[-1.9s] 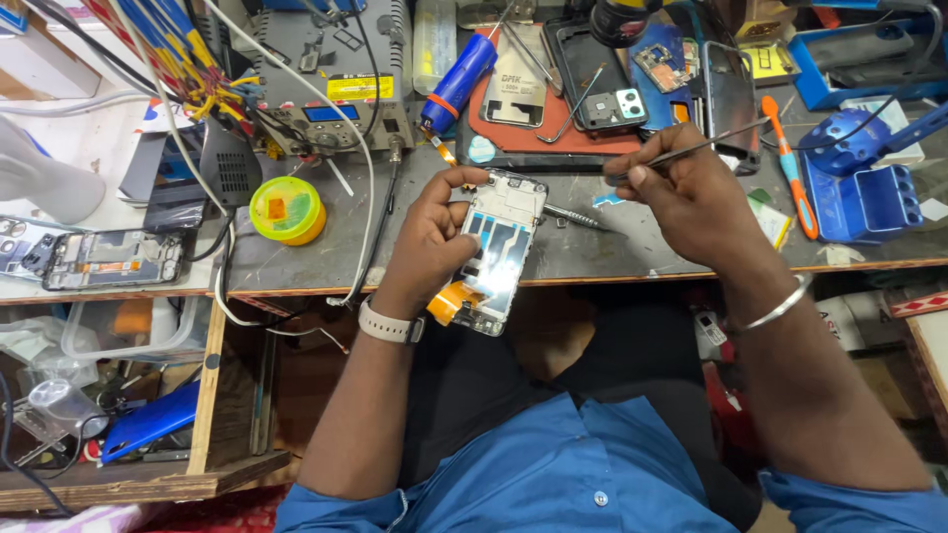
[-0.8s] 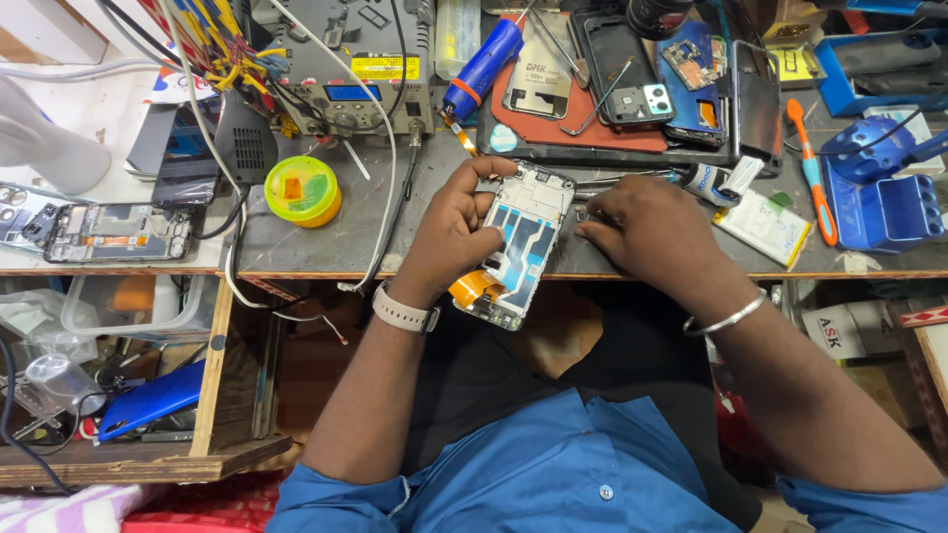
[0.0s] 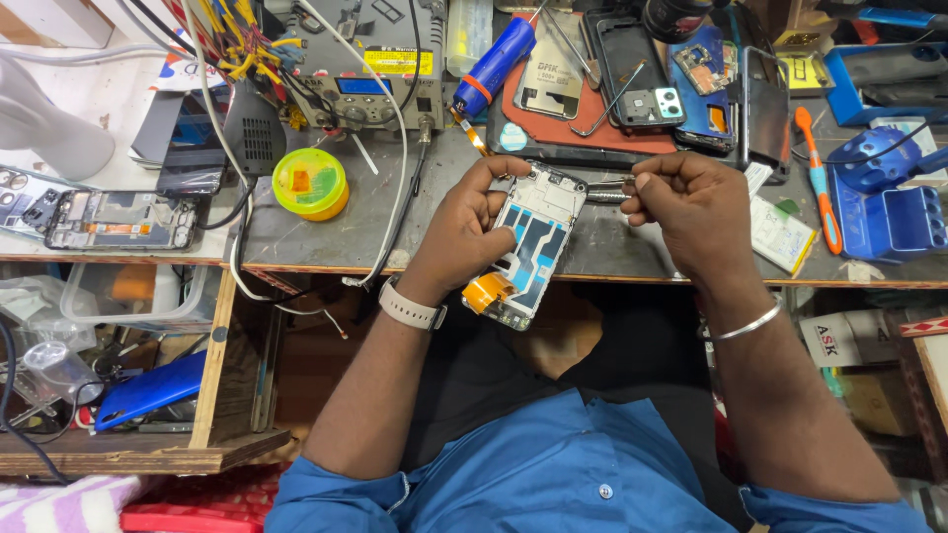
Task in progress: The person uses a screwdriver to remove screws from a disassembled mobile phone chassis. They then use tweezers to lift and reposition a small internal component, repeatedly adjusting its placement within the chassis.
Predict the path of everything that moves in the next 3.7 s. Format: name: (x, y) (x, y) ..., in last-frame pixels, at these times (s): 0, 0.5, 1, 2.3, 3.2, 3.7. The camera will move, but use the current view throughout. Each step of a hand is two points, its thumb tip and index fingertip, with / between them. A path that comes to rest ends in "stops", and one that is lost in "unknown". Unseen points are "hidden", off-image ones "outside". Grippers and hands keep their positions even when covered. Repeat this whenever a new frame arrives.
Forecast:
right hand: (643, 175)/(634, 173) (596, 176)/(585, 166) (574, 178)/(561, 174) (577, 186)/(575, 171) (571, 186)/(575, 177) (568, 182)/(561, 173)

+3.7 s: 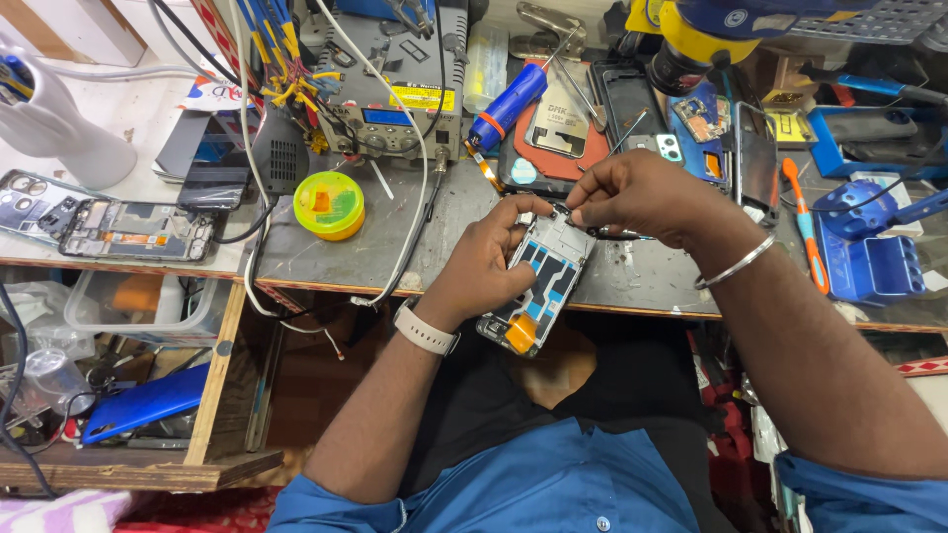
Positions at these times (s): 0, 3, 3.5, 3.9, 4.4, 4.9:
phone chassis with orange flex cable: (542, 281) (530, 253) (547, 259) (544, 259) stops
left hand: (526, 268)/(547, 210) (549, 224)/(512, 159) (533, 253)/(529, 196) (527, 256)/(521, 199) (522, 256)/(518, 198) (519, 255)/(514, 198)
right hand: (577, 223)/(571, 213) (457, 209)/(464, 207) (561, 194)/(553, 200) (552, 200)/(547, 203) (561, 209)/(542, 206) (547, 210)/(539, 213)

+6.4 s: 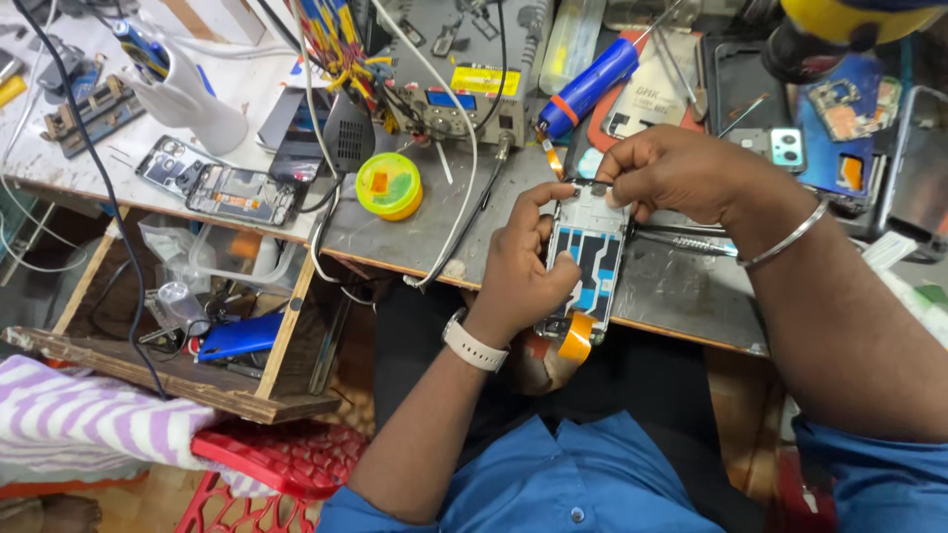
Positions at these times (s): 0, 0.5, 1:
right hand: (608, 203)/(600, 200) (617, 199)/(611, 187) (628, 206)/(620, 182)

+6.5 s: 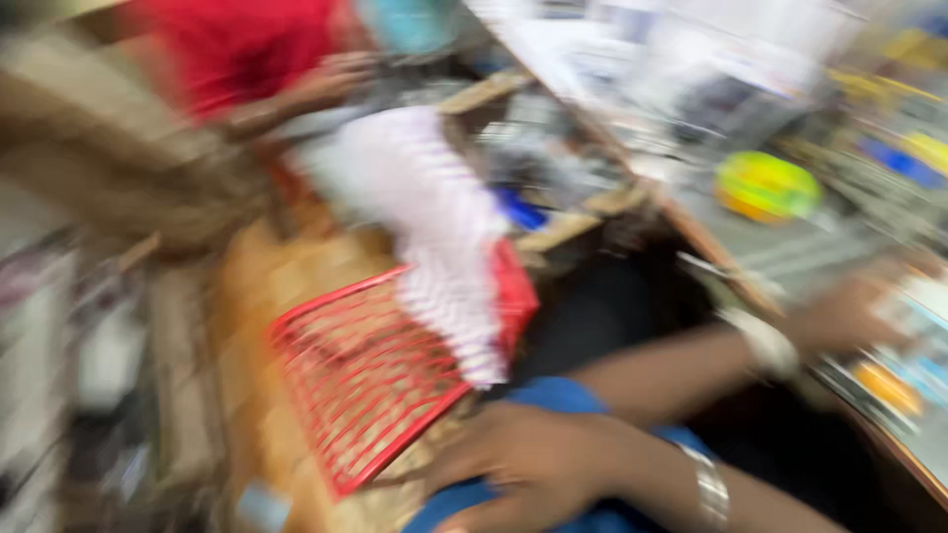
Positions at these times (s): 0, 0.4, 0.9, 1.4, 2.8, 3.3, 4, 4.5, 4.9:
phone chassis with orange flex cable: (907, 355) (908, 369) (876, 354) (866, 336) (873, 353) (874, 356) (877, 369) stops
left hand: outside (900, 368)/outside (861, 345)/(913, 290) (851, 329)/(901, 273) (856, 337)/(910, 282) (856, 341)/(909, 287) (856, 353)/(909, 299) (859, 353)/(908, 300) (869, 354)/(915, 300)
right hand: (466, 527)/(442, 502) (554, 488)/(548, 463) outside (938, 335)/outside outside outside outside (922, 473)/outside (898, 467)/outside

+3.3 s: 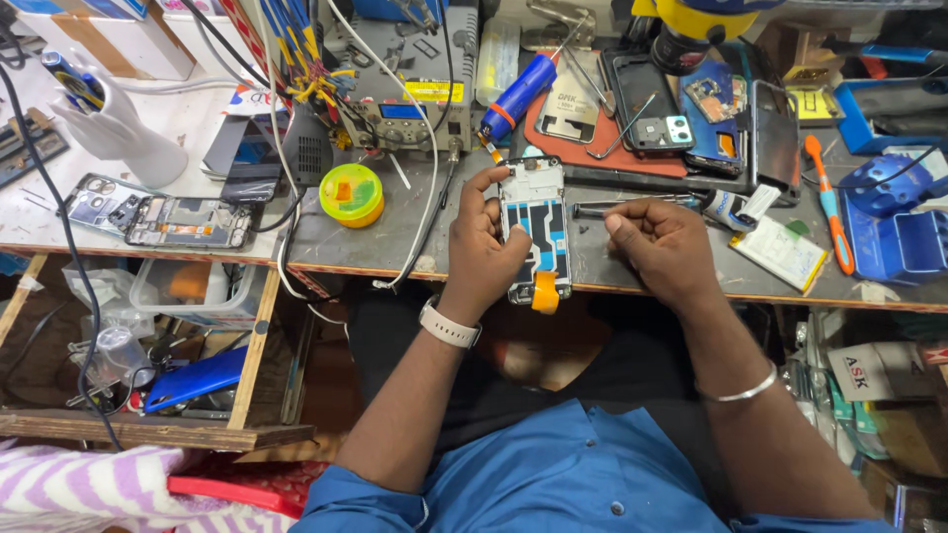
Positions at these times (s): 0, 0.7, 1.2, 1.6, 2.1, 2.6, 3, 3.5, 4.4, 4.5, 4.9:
right hand: (614, 223)/(610, 220) (721, 211)/(690, 216) (620, 271)/(659, 284) (610, 283)/(660, 291) (602, 276)/(643, 291) (596, 269)/(643, 285) (555, 278)/(571, 219) (566, 228)/(570, 198) (542, 214)/(543, 201) (543, 215)/(545, 201) (548, 219)/(553, 208)

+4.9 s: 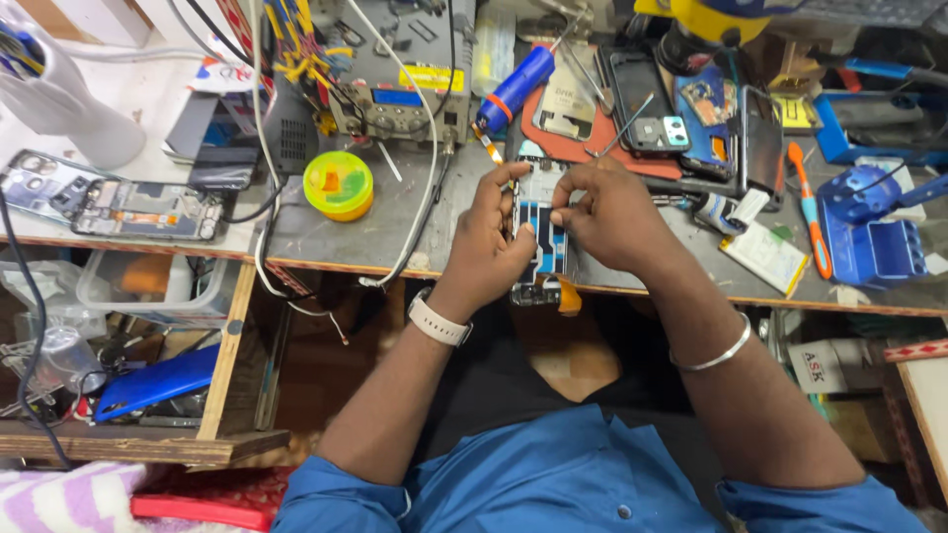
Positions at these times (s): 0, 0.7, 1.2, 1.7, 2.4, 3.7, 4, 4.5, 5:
right hand: (555, 221)/(561, 209) (562, 228)/(569, 215) (559, 229)/(568, 214) (563, 232)/(569, 220) (559, 233)/(568, 219) (582, 242)/(579, 236) (595, 239)/(591, 227) (595, 236)/(595, 231) (600, 230)/(596, 227)

